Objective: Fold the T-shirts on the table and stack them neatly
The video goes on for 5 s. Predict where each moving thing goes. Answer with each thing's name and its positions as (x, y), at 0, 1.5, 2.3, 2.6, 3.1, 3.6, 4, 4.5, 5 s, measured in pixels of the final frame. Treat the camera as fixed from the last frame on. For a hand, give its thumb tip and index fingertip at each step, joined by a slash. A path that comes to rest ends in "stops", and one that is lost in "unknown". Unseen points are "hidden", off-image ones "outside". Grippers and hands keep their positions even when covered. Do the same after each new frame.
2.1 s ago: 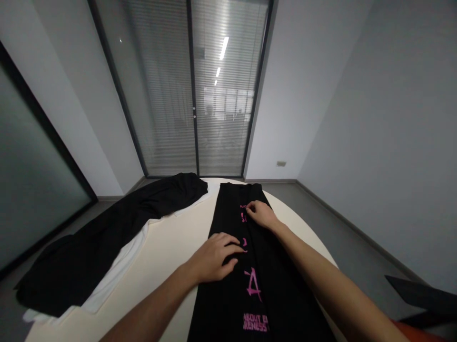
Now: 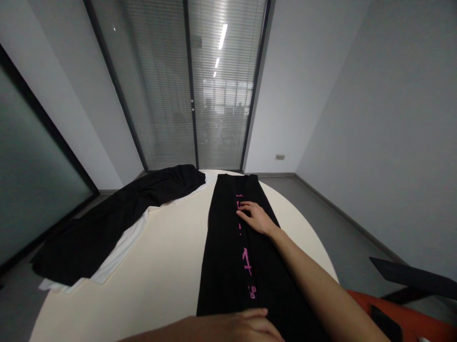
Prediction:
black T-shirt with pink print: (246, 247) (245, 244) (241, 236) (239, 232) (241, 237) stops
left hand: outside (212, 224)/(215, 215) (215, 207)/(214, 201) (216, 204)/(215, 196) (236, 286)/(252, 254) (255, 340)/(262, 332) (258, 338)/(254, 331) unknown
right hand: (238, 212)/(237, 211) (261, 203)/(258, 197) (255, 199)/(255, 191) (252, 195)/(254, 188) (239, 209)/(241, 199) (239, 221)/(238, 208) (239, 221)/(238, 208) unknown

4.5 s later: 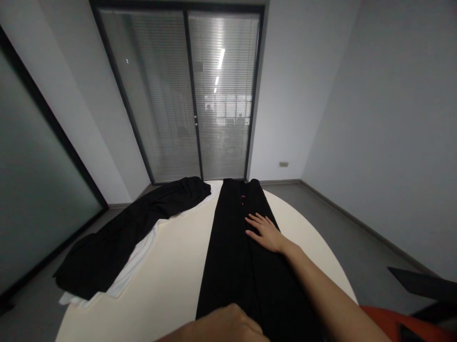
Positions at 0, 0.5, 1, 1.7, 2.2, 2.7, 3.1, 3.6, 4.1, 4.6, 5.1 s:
black T-shirt with pink print: (248, 249) (248, 249) (248, 249) (247, 242) (246, 233) (245, 229) (245, 225) (245, 225) (243, 222) (238, 262) (237, 264)

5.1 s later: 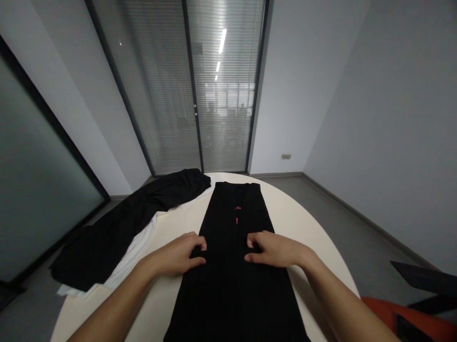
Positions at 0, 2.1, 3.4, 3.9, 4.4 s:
left hand: (204, 261)/(204, 255) (218, 221)/(213, 228) (209, 218)/(209, 205) (210, 219)/(208, 207) (204, 225)/(209, 229)
right hand: (248, 260)/(251, 253) outside (254, 217)/(253, 209) (259, 211)/(263, 209) (261, 218)/(257, 211)

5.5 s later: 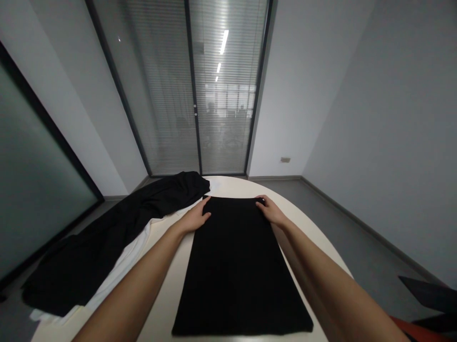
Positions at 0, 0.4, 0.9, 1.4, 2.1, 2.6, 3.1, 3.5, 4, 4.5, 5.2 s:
black T-shirt with pink print: (238, 260) (238, 259) (237, 259) (236, 257) (235, 260) (236, 257) (238, 226) stops
left hand: (210, 214)/(212, 198) (211, 210)/(208, 192) (206, 216)/(203, 197) (207, 217)/(208, 205) (193, 264)/(194, 241) (197, 244)/(198, 233) (205, 217)/(204, 207) (198, 226)/(198, 227) (196, 255)/(198, 240) (198, 247)/(196, 233) (197, 246)/(198, 235)
right hand: (256, 203)/(254, 200) (255, 200)/(254, 191) (258, 209)/(264, 200) (257, 213)/(254, 207) (265, 244)/(265, 230) (264, 230)/(259, 229) (262, 212)/(259, 211) (265, 214)/(264, 211) (285, 273)/(267, 244) (282, 263)/(281, 258) (284, 269)/(279, 264)

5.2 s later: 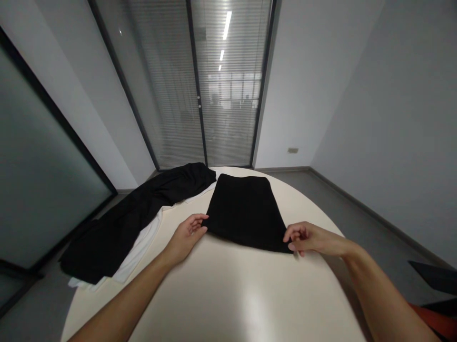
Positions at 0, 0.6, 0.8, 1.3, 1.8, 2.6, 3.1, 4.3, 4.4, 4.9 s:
black T-shirt with pink print: (245, 212) (245, 213) (245, 213) (245, 213) (243, 210) (240, 266) (241, 268) (241, 263) stops
left hand: (207, 228)/(207, 219) (208, 229)/(207, 229) (206, 232)/(205, 231) (204, 236)/(208, 234) (218, 241)/(220, 240) (224, 276)/(231, 264) (230, 239)/(228, 222) (214, 210)/(209, 209) stops
right hand: (289, 249)/(285, 246) (287, 248)/(289, 247) (286, 248)/(289, 246) (282, 253)/(293, 248) (266, 247)/(259, 244) (243, 284)/(236, 276) (240, 233)/(239, 214) (264, 208)/(266, 205) (264, 208)/(264, 203) (264, 210)/(268, 214)

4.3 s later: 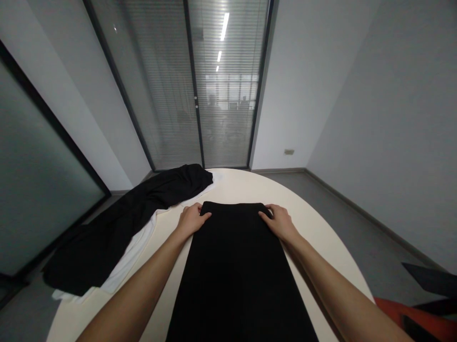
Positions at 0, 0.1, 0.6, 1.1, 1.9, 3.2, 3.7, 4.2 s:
black T-shirt with pink print: (237, 268) (238, 268) (238, 268) (239, 262) (244, 281) (243, 289) (237, 246) (237, 245)
left hand: (210, 213)/(205, 213) (209, 214)/(206, 212) (208, 215)/(207, 211) (211, 200)/(205, 198) (195, 240)/(195, 230) (203, 243)/(195, 245) (197, 219)/(199, 215) (198, 218)/(200, 216)
right hand: (261, 212)/(263, 208) (261, 211)/(261, 206) (261, 214)/(265, 217) (264, 199)/(267, 198) (302, 260)/(295, 240) (273, 247)/(287, 251) (268, 215)/(264, 219) (270, 227)/(263, 215)

